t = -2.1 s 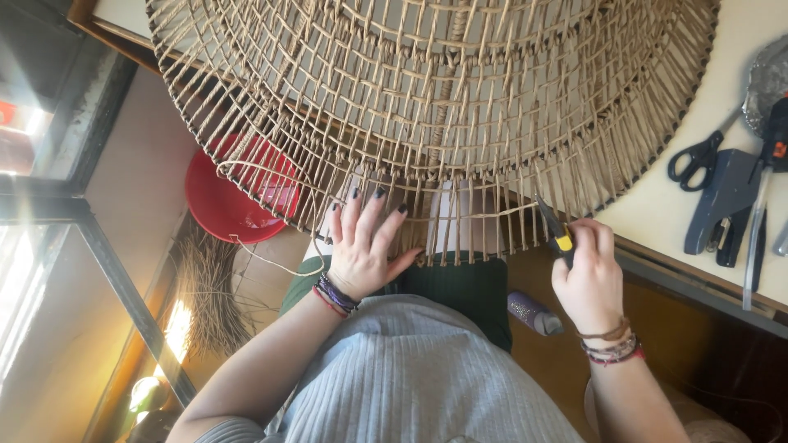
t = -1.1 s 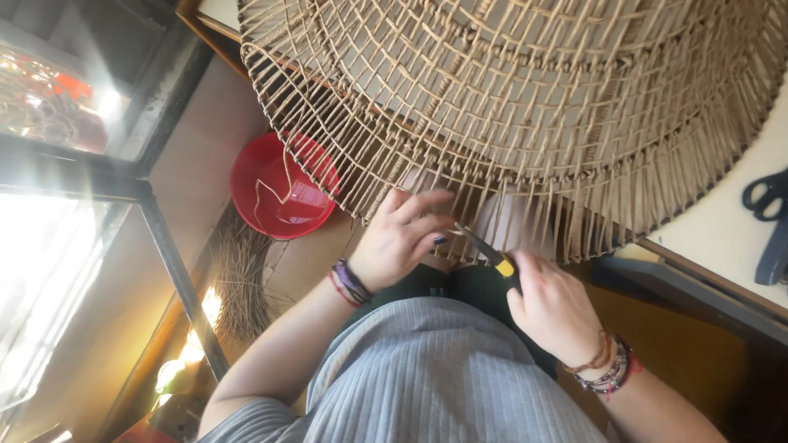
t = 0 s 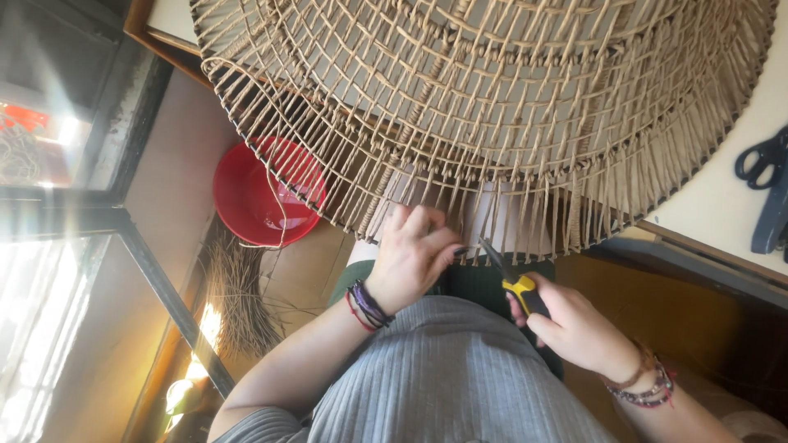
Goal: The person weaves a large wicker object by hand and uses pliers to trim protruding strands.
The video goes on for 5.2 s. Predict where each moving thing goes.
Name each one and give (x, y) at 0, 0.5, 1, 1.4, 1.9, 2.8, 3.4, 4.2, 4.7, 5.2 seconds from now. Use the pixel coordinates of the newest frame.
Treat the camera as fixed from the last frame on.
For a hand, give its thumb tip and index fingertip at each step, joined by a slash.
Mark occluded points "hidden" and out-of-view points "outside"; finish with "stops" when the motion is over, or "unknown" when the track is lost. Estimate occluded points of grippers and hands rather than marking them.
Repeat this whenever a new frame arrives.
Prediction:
large woven wicker lampshade: (483, 96) (492, 94) (466, 83) (450, 50) (452, 76) (465, 76) (469, 79) (469, 73) (473, 74) (473, 81)
yellow and black pliers: (517, 284) (482, 262) (662, 292) (705, 210) (705, 202) stops
long thin wicker strand: (463, 244) (449, 226) (525, 228) (503, 228) (487, 230) (493, 225) (472, 217) (480, 220) (479, 222) (471, 220)
left hand: (461, 247)/(453, 242) (446, 230)/(434, 228) (439, 238)/(435, 204) (432, 233)/(432, 205) (433, 232)/(422, 189) (422, 229)/(417, 187) (429, 230)/(418, 183) (428, 235)/(415, 182) (413, 256)/(405, 243) (428, 266)/(393, 260)
right hand: (531, 313)/(510, 306) (499, 291)/(471, 286) (653, 313)/(641, 297) (688, 225)/(719, 222) (505, 243)/(511, 240) (545, 248)/(549, 229) (498, 228)/(498, 219) (501, 241)/(502, 232) (498, 240)/(498, 230) (493, 229)/(495, 239)

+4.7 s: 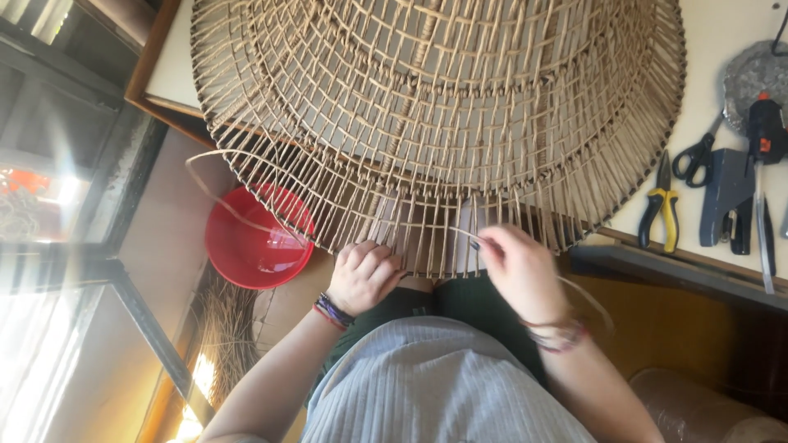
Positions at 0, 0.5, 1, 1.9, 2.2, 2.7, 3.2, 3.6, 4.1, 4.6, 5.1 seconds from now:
long thin wicker strand: (462, 231) (455, 230) (473, 227) (453, 231) (490, 236) (449, 233) (459, 240) (480, 236) (495, 233) (463, 229) (466, 235)
left hand: (406, 271)/(397, 259) (421, 277)/(388, 275) (416, 273)/(390, 275) (404, 271)/(388, 274) (397, 267)/(388, 271) (217, 173)/(234, 174) (260, 200)/(231, 191) (350, 256)/(345, 253) (362, 259)/(347, 254) (264, 207)/(266, 184) (226, 175)/(272, 159)
right hand: (481, 245)/(480, 236) (475, 236)/(479, 245) (507, 231)/(508, 225) (473, 237)/(475, 237) (556, 253)/(557, 237) (478, 235)/(488, 260) (488, 241)/(511, 269) (531, 241)/(539, 269) (592, 245)/(586, 241) (490, 234)/(507, 249) (495, 240)/(522, 266)

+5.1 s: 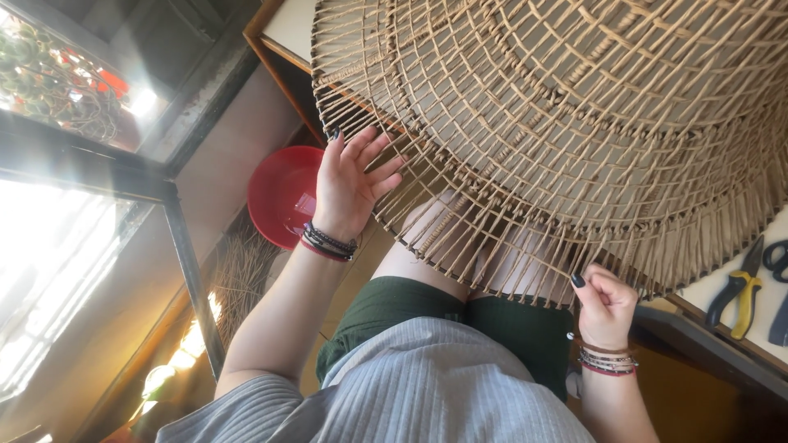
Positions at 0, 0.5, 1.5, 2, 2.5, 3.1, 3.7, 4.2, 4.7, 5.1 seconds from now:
large woven wicker lampshade: (566, 123) (563, 128) (558, 134) (563, 128) (561, 132) (559, 133) (546, 140) (543, 142) (543, 140) (550, 132)
long thin wicker strand: (542, 261) (543, 260) (553, 256) (549, 255) (549, 260) (555, 258) (547, 253) (547, 255) (553, 255) (573, 276)
left hand: (337, 134)/(375, 131) (373, 145)/(389, 118) (424, 222)/(439, 196) (421, 223)/(431, 187) (395, 160)/(379, 117) (398, 161)/(386, 114) (472, 257)/(476, 220) (468, 256)/(485, 229) (464, 254)/(486, 230) (399, 221)/(363, 199)
right hand: (573, 275)/(594, 310) (574, 270)/(597, 307) (588, 263)/(587, 281) (581, 266)/(583, 278) (578, 268)/(591, 302) (589, 268)/(588, 276) (585, 261)/(583, 271) (578, 263)/(598, 299) (585, 260)/(590, 290) (620, 306)/(634, 298)

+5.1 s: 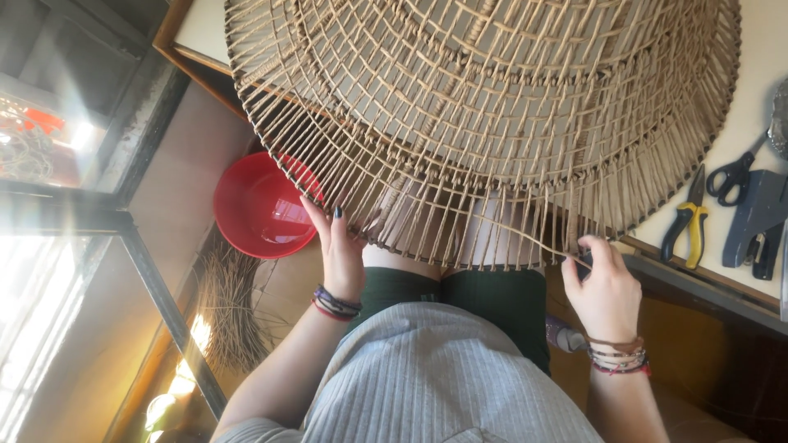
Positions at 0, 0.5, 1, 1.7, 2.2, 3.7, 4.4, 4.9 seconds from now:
large woven wicker lampshade: (483, 98) (477, 98) (495, 92) (495, 92) (495, 92) (485, 91) (463, 103) (463, 103)
long thin wicker strand: (523, 236) (424, 240) (392, 244) (455, 370) (416, 270) (475, 264) (536, 274) (451, 201)
left hand: (337, 213)/(304, 197) (227, 117)/(237, 106) (495, 296)/(512, 250) (409, 442)/(474, 328) (357, 273)/(364, 265) (385, 267)/(389, 272) (505, 269)/(521, 265) (429, 203)/(429, 197)
right hand: (571, 257)/(582, 247) (478, 273)/(477, 260) (506, 283)/(504, 268) (525, 269)/(542, 272) (485, 295)/(485, 285) (566, 273)/(571, 269) (643, 250)/(639, 248) (675, 239)/(699, 242)

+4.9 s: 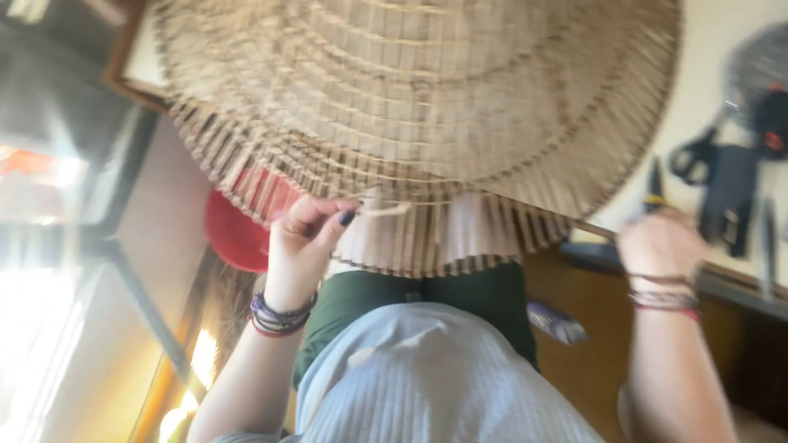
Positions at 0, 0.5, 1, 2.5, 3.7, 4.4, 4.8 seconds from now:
large woven wicker lampshade: (419, 105) (419, 105) (419, 105) (379, 142) (390, 131) (406, 119) (406, 112)
yellow and black pliers: (655, 202) (419, 257) (328, 274) (356, 271) (471, 295) (413, 272) (482, 296)
long thin wicker strand: (369, 212) (289, 233) (277, 204) (297, 204) (375, 246) (376, 240) (349, 242)
left hand: (347, 215)/(346, 210) (227, 221)/(229, 220) (251, 209)/(252, 213) (311, 221)/(307, 222) (343, 265)/(319, 238) (367, 240)/(356, 244) (416, 272)/(425, 264)
right hand: (634, 229)/(658, 230) (425, 288)/(403, 280) (352, 313)/(328, 314) (368, 296)/(348, 296) (476, 330)/(482, 294) (430, 301)/(410, 297) (492, 321)/(483, 318)

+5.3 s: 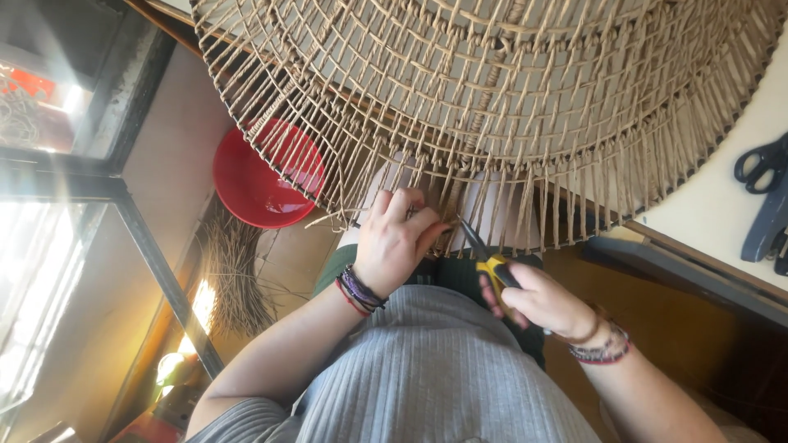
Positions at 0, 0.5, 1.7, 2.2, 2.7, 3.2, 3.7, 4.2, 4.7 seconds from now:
large woven wicker lampshade: (486, 89) (479, 88) (458, 80) (443, 74) (457, 79) (479, 81) (478, 84) (480, 82) (495, 87)
yellow and black pliers: (490, 263) (579, 246) (419, 260) (486, 279) (437, 250) (534, 301) (463, 263) (502, 276) (493, 258)
long thin wicker strand: (449, 221) (472, 216) (353, 185) (389, 202) (392, 200) (444, 225) (422, 215) (462, 231) (465, 218)
left hand: (447, 225)/(433, 220) (403, 222)/(383, 178) (359, 201)/(350, 206) (337, 179)/(336, 182) (391, 204)/(386, 201) (404, 231)/(390, 187) (421, 218)/(410, 222) (455, 241)/(454, 230) (463, 218)/(451, 219)
right hand: (505, 290)/(484, 289) (585, 266)/(597, 245) (437, 299)/(408, 275) (490, 300)/(490, 290) (447, 276)/(421, 265) (537, 326)/(537, 316) (481, 301)/(449, 281) (508, 302)/(505, 276) (512, 291)/(484, 277)

